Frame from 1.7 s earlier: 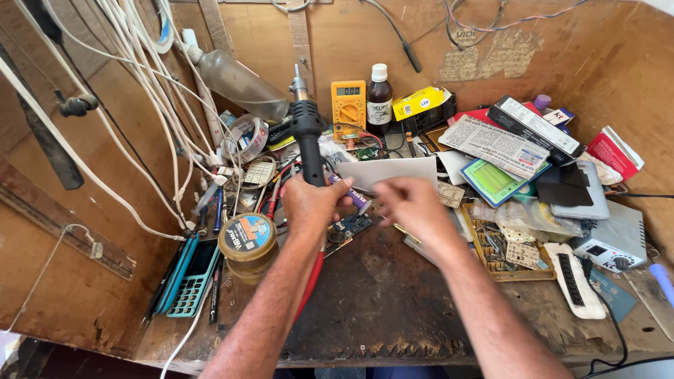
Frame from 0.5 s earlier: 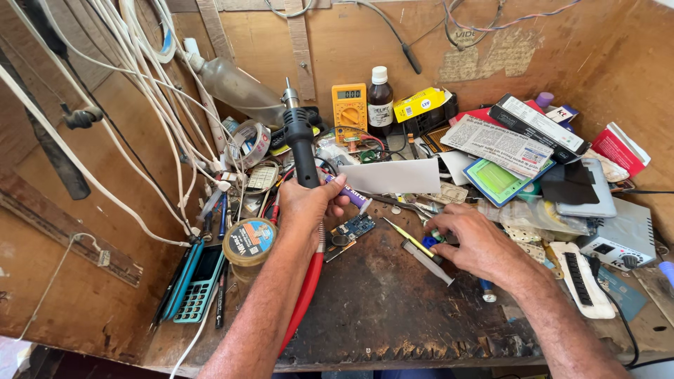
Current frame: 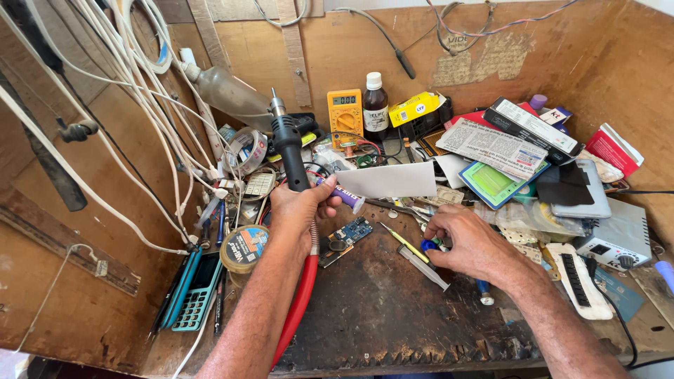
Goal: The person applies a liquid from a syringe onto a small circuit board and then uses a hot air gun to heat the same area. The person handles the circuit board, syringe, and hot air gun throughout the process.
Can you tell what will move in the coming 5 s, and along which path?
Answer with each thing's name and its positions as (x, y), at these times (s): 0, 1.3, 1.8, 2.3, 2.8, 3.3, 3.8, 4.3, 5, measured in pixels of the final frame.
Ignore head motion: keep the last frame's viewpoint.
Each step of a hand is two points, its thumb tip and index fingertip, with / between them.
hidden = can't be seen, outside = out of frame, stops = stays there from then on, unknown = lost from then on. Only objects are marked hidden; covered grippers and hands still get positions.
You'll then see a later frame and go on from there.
black hot air gun with red hose: (290, 153) (279, 158) (279, 160) (271, 167) (266, 164) (253, 146) (247, 142) (288, 162) (375, 187)
purple flux syringe: (344, 196) (339, 191) (341, 193) (336, 190) (330, 194) (333, 178) (289, 180) (281, 189) (269, 201)
small blue syringe cap: (429, 246) (364, 194) (363, 197) (357, 193) (352, 197) (360, 187) hidden hidden hidden
left hand: (333, 179)/(324, 185) (328, 177)/(323, 185) (330, 179)/(323, 188) (323, 180)/(316, 188) (316, 181)/(312, 189) (308, 177)/(301, 186) (302, 189)/(291, 201) (329, 216)/(317, 218) (408, 343)/(371, 288)
right hand: (430, 258)/(431, 241) (365, 203)/(369, 193) (357, 214)/(367, 195) (352, 215)/(362, 193) (343, 211)/(358, 182) (346, 191)/(350, 178) (292, 185)/(304, 178) (354, 187)/(369, 156) (385, 202)/(368, 166)

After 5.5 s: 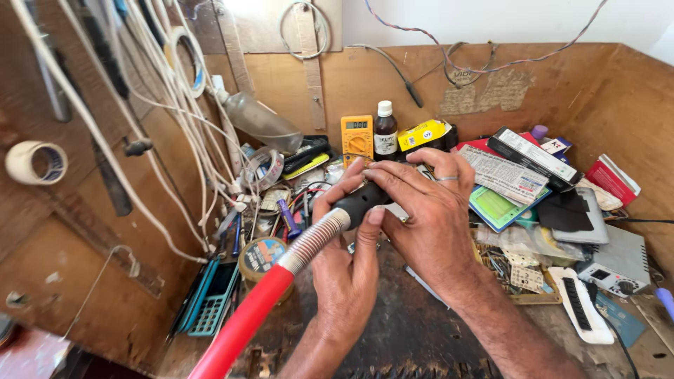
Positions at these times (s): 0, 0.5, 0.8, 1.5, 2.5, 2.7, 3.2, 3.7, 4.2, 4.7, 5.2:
black hot air gun with red hose: (366, 197) (301, 177) (286, 191) (305, 209) (337, 194) (340, 195) (345, 194) (349, 195) stops
small blue circuit board: (346, 256) (346, 256) (346, 251) (363, 261) stops
tweezers with green and white grip: (441, 261) (441, 261) (441, 261) (441, 261) (425, 251) (430, 252) (432, 255) stops
left hand: (379, 211)/(351, 176) (301, 180)/(278, 169) (269, 176)/(253, 173) (315, 183)/(293, 177) (361, 154)/(351, 185) (365, 155)/(356, 192) (371, 157)/(363, 193) (375, 157)/(367, 194) (376, 157)/(369, 192) stops
right hand: (374, 212)/(373, 167) (378, 254)/(375, 209) (367, 262)/(359, 212) (411, 247)/(417, 224) (413, 250)/(419, 233) (416, 249)/(422, 234) (418, 247)/(422, 237) stops

